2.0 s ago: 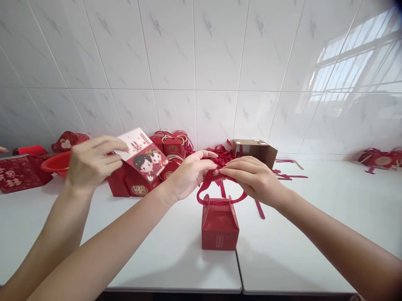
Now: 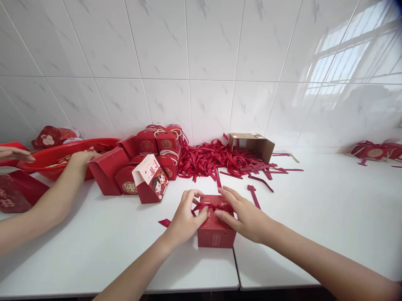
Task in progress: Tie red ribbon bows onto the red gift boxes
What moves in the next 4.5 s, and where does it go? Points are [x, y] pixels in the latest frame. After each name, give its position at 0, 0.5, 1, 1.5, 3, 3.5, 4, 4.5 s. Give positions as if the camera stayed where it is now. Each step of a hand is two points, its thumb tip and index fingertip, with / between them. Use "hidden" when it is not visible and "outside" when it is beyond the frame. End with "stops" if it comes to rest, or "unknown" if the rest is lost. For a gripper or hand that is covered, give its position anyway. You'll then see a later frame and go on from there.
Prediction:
red cube gift box: [216, 223] [216, 222] [219, 223] [221, 230] [221, 222] [220, 222] [234, 217] [313, 178]
red satin ribbon: [212, 207] [216, 208] [215, 208] [220, 207] [218, 205] [220, 207] [234, 201] [324, 168]
left hand: [205, 206]/[204, 199] [204, 206]/[194, 204] [198, 218]/[198, 221] [211, 207]/[223, 204] [205, 199]/[201, 206] [200, 201]/[196, 209] [182, 183]/[180, 172] [153, 171]/[126, 159]
right hand: [220, 211]/[218, 193] [235, 209]/[243, 206] [241, 199]/[245, 212] [219, 207]/[222, 216] [240, 209]/[247, 215] [241, 213]/[248, 219] [250, 228]/[241, 187] [291, 178]/[305, 167]

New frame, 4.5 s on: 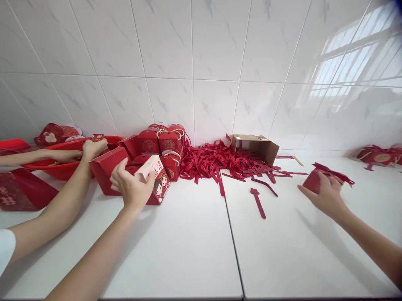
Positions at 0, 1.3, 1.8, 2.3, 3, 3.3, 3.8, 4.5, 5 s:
cartoon couple gift box: [154, 180] [200, 205] [200, 203] [200, 203] [202, 200] [203, 200] [204, 200] [200, 179] [200, 179]
red leather handle strap: hidden hidden hidden hidden hidden hidden [257, 169] [257, 167] [237, 156]
left hand: [155, 172]/[129, 160] [192, 200]/[195, 199] unknown
right hand: [298, 183]/[312, 171] [258, 165]/[254, 166] [244, 171]/[247, 167] [261, 173]/[258, 170] [258, 176]/[256, 179] [256, 173]/[253, 168] [257, 170]/[258, 169] [276, 168]/[271, 171] [244, 155]/[241, 152]

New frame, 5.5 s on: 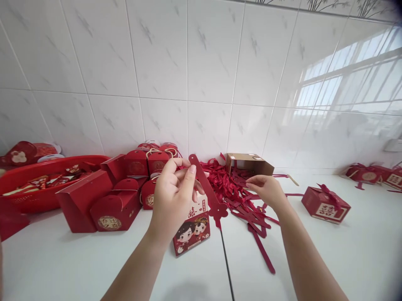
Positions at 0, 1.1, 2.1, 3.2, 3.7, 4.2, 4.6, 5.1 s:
cartoon couple gift box: [192, 226] [192, 226] [192, 226] [230, 198] [230, 206] [238, 202] [238, 200] [226, 205]
red leather handle strap: [206, 188] [201, 169] [206, 176] [202, 205] [195, 211] [204, 232] [206, 180] [188, 193]
left hand: [199, 167]/[193, 170] [189, 164]/[184, 167] [194, 166]/[191, 168] [218, 175]/[195, 152] [209, 181]/[211, 174] [231, 201]/[236, 197] [211, 192]/[218, 178] [191, 198]/[175, 177]
right hand: [246, 186]/[246, 186] [232, 190]/[227, 186] [233, 187]/[234, 186] [236, 186]/[237, 188] [239, 189]/[235, 192] [239, 196]/[259, 174] [241, 182]/[255, 188] [228, 220]/[240, 218]

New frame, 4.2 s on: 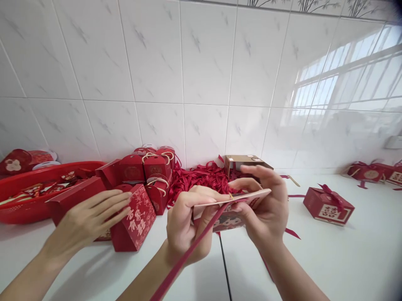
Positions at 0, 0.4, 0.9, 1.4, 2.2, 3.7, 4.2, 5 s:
cartoon couple gift box: [229, 211] [230, 208] [219, 213] [224, 213] [221, 208] [207, 191] [206, 193] [191, 240]
red leather handle strap: [193, 244] [198, 185] [176, 201] [195, 237] [181, 235] [206, 242] [207, 242] [200, 191]
left hand: [223, 208]/[229, 203] [203, 198]/[210, 183] [177, 207]/[150, 187] [188, 215]/[215, 219] [205, 227]/[222, 228] unknown
right hand: [233, 202]/[253, 178] [236, 186]/[250, 192] [222, 229]/[233, 227] [222, 235]/[233, 235] [220, 226]/[233, 230] [234, 214]/[218, 206] [235, 214]/[221, 221] [208, 203]/[210, 192]

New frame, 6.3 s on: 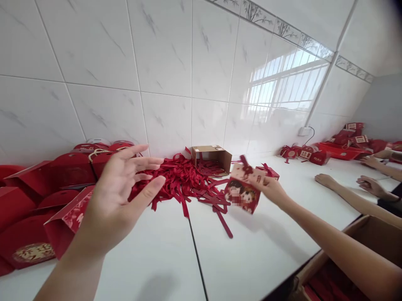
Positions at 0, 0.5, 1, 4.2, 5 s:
cartoon couple gift box: [244, 189] [262, 171] [253, 173] stops
red leather handle strap: [246, 165] [264, 158] [255, 161] stops
red floral gift box: [70, 222] [70, 222] [74, 235] [163, 203] [162, 204]
right hand: [249, 180]/[250, 184] [254, 169]/[259, 163] [204, 159]/[217, 140] [221, 188]/[222, 187] [220, 188]/[221, 188]

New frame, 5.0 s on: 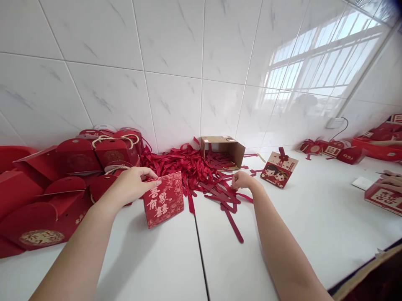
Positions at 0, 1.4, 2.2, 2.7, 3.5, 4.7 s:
red floral gift box: [163, 200] [134, 191] stops
red leather handle strap: hidden [182, 211] [184, 203] [194, 214] [183, 209] [181, 191]
small gold fastener: hidden [208, 191] [197, 190] [203, 212] [198, 200] [186, 198]
left hand: [162, 183]/[157, 182] [188, 186]/[202, 206] [187, 193]/[196, 190] [190, 212]/[195, 215] [188, 204]/[195, 203] [184, 195]/[175, 221]
right hand: [230, 183]/[230, 183] [204, 196]/[215, 197] [194, 201]/[195, 198] [203, 221]/[196, 223] [203, 208]/[203, 220] [191, 203]/[197, 214]

